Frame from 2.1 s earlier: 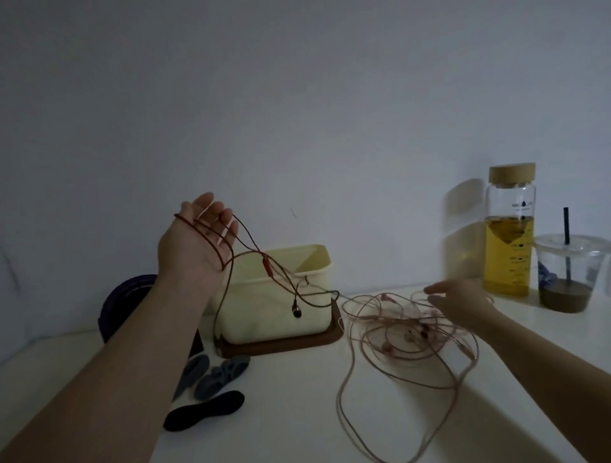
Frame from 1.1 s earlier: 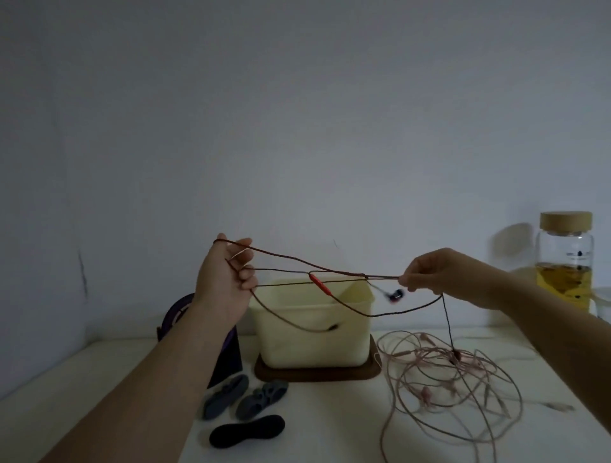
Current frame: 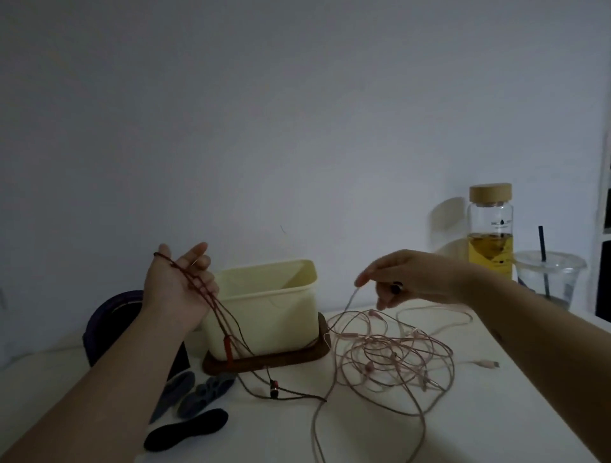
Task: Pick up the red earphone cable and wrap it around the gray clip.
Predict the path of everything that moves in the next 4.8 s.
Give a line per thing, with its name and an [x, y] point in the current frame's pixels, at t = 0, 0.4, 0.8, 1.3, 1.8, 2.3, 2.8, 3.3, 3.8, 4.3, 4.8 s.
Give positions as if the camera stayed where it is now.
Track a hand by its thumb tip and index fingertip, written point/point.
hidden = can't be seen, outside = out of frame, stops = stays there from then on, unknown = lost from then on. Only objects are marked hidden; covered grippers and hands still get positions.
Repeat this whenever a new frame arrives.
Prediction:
red earphones with cable: [234, 344] [174, 316] [128, 360] [177, 358] [230, 399] [206, 355] [175, 328] [199, 300] [226, 240] [169, 285] [212, 301]
left hand: [166, 243]/[209, 245] [127, 184]/[176, 193] [48, 210]/[108, 219] [30, 324]/[63, 334] [80, 369]/[92, 368] [212, 355]/[225, 330] [161, 293]/[182, 305] [160, 278]/[173, 293] [115, 310]/[117, 325] [173, 310]/[189, 279] [74, 316]/[84, 305]
right hand: [371, 275]/[357, 287] [250, 329]/[237, 334] [143, 280]/[136, 297] [272, 274]/[272, 288] [306, 302]/[300, 318] [236, 240]/[223, 258] [264, 324]/[271, 354] [217, 286]/[210, 300] [277, 182]/[270, 196] [172, 212]/[165, 226] [292, 278]/[288, 292]

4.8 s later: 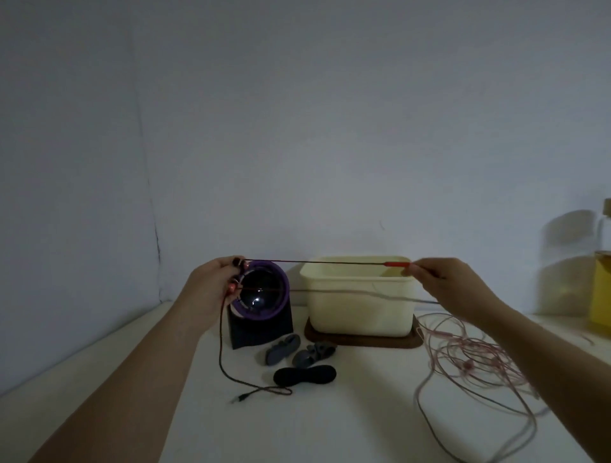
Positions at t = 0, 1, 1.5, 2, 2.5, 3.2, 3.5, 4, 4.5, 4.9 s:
red earphones with cable: [339, 272] [344, 326] [308, 379] [310, 296] [323, 378] [315, 363] [314, 358] [307, 362] [318, 364] [307, 375]
left hand: [241, 267]/[249, 260] [238, 290]/[245, 309] [272, 288]/[296, 302] [227, 293]/[246, 294] [253, 295]/[272, 301] [285, 281]/[299, 276] [290, 280]/[296, 271] [273, 291]/[288, 277] [257, 287]/[270, 273] [260, 278]/[277, 273]
right hand: [409, 263]/[402, 276] [413, 299]/[418, 310] [269, 329]/[275, 339] [385, 220]/[385, 226] [339, 313]/[360, 332] [295, 286]/[292, 301] [299, 274]/[300, 291] [289, 281]/[302, 305] [302, 281]/[306, 289] [266, 351]/[266, 360]

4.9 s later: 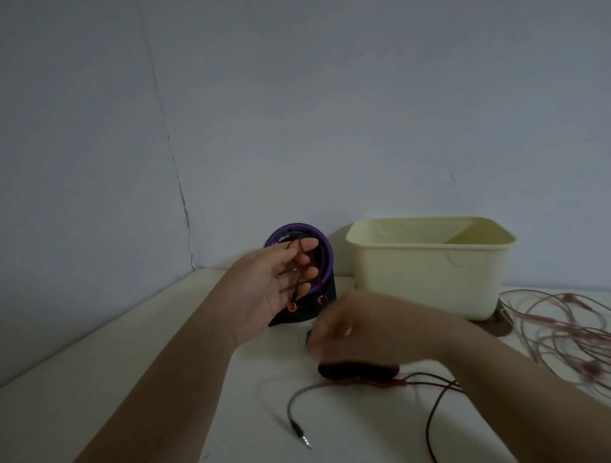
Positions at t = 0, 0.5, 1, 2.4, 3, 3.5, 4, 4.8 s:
red earphones with cable: [368, 380] [376, 373] [375, 368] [409, 334] [424, 307] [457, 317] [446, 296] [434, 297]
gray cable clip: [326, 331] [326, 331] [326, 331] [326, 331] [326, 331] [331, 329] [345, 263] [395, 264]
left hand: [298, 247]/[321, 241] [329, 264]/[355, 251] [302, 253]/[322, 245] [271, 202]/[297, 227] [300, 330]/[296, 348] [331, 328]/[320, 330] [355, 278]/[356, 257] [418, 274]/[424, 266]
right hand: [311, 346]/[311, 356] [327, 266]/[330, 278] [356, 256]/[334, 262] [369, 285]/[372, 298] [397, 242]/[402, 258] [374, 259]/[380, 271] [384, 230]/[385, 243] [393, 197]/[396, 209]

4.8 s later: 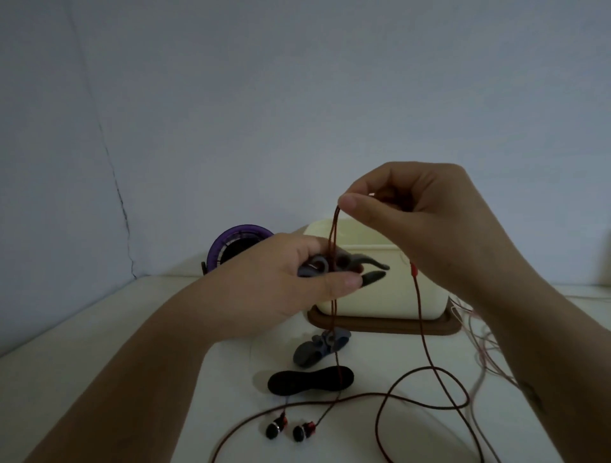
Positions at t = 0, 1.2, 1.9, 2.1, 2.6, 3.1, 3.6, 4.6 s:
red earphones with cable: [382, 305] [418, 340] [406, 323] [384, 346] [384, 345] [381, 344] [381, 344] [345, 328]
gray cable clip: [342, 268] [391, 376] [328, 265] [330, 290] [338, 313] [343, 291] [332, 267] [302, 211]
left hand: [365, 280]/[373, 270] [413, 411]/[401, 382] [340, 280]/[345, 275] [344, 304]/[344, 304] [364, 338]/[353, 322] [360, 319]/[361, 300] [349, 281]/[341, 248] [306, 212]/[306, 205]
right hand: [337, 194]/[342, 208] [423, 182]/[423, 194] [385, 215]/[382, 207] [328, 244]/[307, 231] [340, 286]/[342, 285] [338, 268]/[343, 267] [325, 271]/[322, 274] [317, 241]/[310, 236]

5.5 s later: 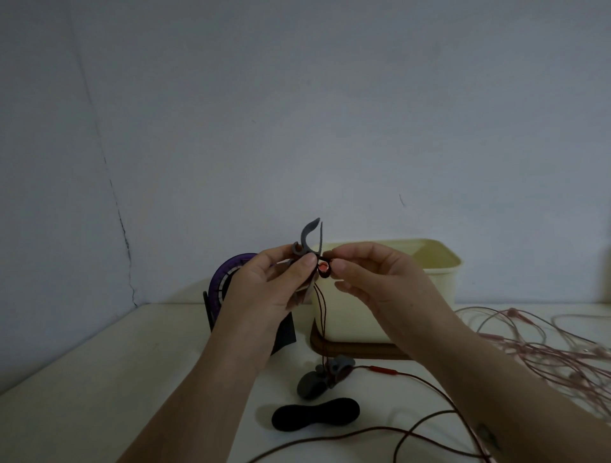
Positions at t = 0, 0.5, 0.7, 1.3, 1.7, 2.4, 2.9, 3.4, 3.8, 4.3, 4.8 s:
gray cable clip: [307, 256] [309, 258] [308, 258] [310, 262] [313, 260] [311, 254] [343, 270] [317, 261] [293, 251] [310, 256] [286, 245]
left hand: [313, 262]/[311, 246] [317, 265]/[317, 249] [317, 264]/[317, 249] [319, 260]/[321, 248] [316, 259]/[325, 244] [318, 260]/[321, 241] [348, 283]/[354, 248] [319, 267]/[321, 250] [294, 247]/[301, 242] [314, 256]/[321, 252] [286, 249]/[296, 245]
right hand: [332, 266]/[329, 257] [339, 267]/[332, 260] [333, 263]/[329, 260] [321, 276]/[311, 249] [327, 275]/[315, 243] [330, 275]/[330, 248] [330, 294]/[316, 292] [336, 280]/[322, 299] [318, 275]/[324, 239] [324, 278]/[319, 252] [341, 270]/[330, 261]

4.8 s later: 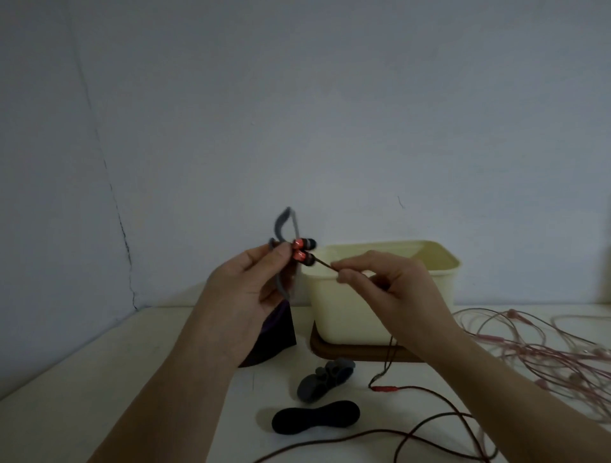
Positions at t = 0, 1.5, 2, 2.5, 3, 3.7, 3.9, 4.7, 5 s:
red earphones with cable: [382, 382] [407, 361] [372, 380] [382, 384] [438, 327] [327, 285] [337, 280] [394, 302] [319, 262]
gray cable clip: [284, 249] [357, 283] [317, 256] [298, 266] [360, 287] [297, 255] [319, 267] [367, 272] [299, 248]
left hand: [285, 253]/[295, 248] [356, 288]/[357, 275] [315, 261]/[326, 245] [298, 266]/[298, 259] [358, 300]/[356, 281] [299, 262]/[301, 248] [315, 276]/[315, 263] [365, 284]/[373, 265] [300, 257]/[308, 241]
right hand: [340, 273]/[328, 264] [378, 235]/[379, 254] [332, 274]/[335, 300] [308, 291]/[308, 309] [378, 226]/[376, 245] [316, 297]/[312, 315] [329, 279]/[326, 300] [357, 271]/[349, 285] [325, 275]/[313, 293]

